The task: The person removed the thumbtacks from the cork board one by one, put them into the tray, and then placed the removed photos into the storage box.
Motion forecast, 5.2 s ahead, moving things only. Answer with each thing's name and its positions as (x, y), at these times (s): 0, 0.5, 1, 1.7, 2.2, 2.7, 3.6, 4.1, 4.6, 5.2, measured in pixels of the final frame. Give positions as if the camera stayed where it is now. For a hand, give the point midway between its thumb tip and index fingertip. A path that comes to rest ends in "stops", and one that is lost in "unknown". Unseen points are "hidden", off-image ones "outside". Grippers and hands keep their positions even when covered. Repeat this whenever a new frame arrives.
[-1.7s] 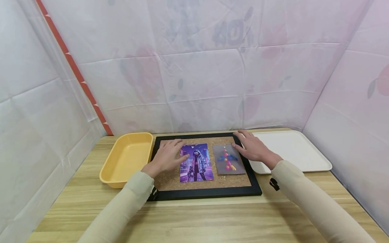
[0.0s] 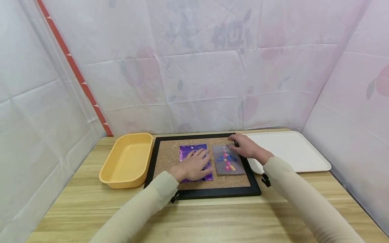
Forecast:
left hand: (216, 163) (222, 164) (225, 166) unknown

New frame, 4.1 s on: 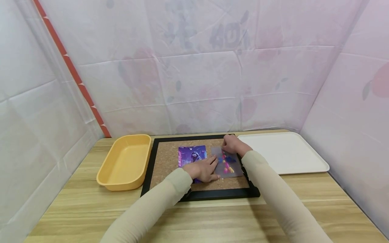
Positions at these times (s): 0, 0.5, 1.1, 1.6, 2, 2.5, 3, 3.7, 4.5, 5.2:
small metal thumbtack: (222, 149) (223, 149) (223, 149) (223, 149) (223, 149) (222, 148) (222, 149) (223, 148) (228, 146) (239, 144)
right hand: (230, 149) (229, 151) (228, 150) (228, 149) (228, 148) (228, 149) (227, 150) (229, 148) (232, 147) (244, 145)

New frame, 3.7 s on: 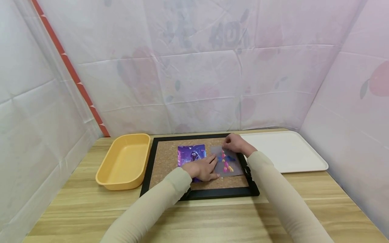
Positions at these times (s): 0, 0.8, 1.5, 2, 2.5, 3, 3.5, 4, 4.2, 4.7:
small metal thumbtack: (222, 147) (227, 145) (239, 143) (244, 143) (250, 144) (254, 146) (256, 148) (256, 148) (256, 148) hidden
right hand: (228, 148) (232, 146) (244, 144) (250, 144) (256, 145) (260, 149) (262, 150) (263, 150) (263, 150) (258, 150)

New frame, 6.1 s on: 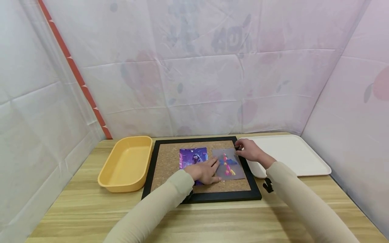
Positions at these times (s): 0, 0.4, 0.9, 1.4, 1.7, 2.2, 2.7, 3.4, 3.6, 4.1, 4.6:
right hand: (239, 150) (238, 149) (237, 147) (239, 152) (239, 155) stops

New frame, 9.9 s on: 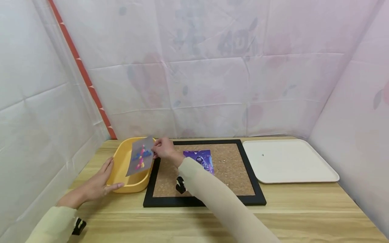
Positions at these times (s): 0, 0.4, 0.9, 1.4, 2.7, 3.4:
gray photo with colorful figure: (141, 156) (136, 159) (133, 161) (132, 162) (132, 163) (128, 166)
right hand: (154, 150) (148, 152) (144, 153) (143, 157) (143, 157) (142, 161)

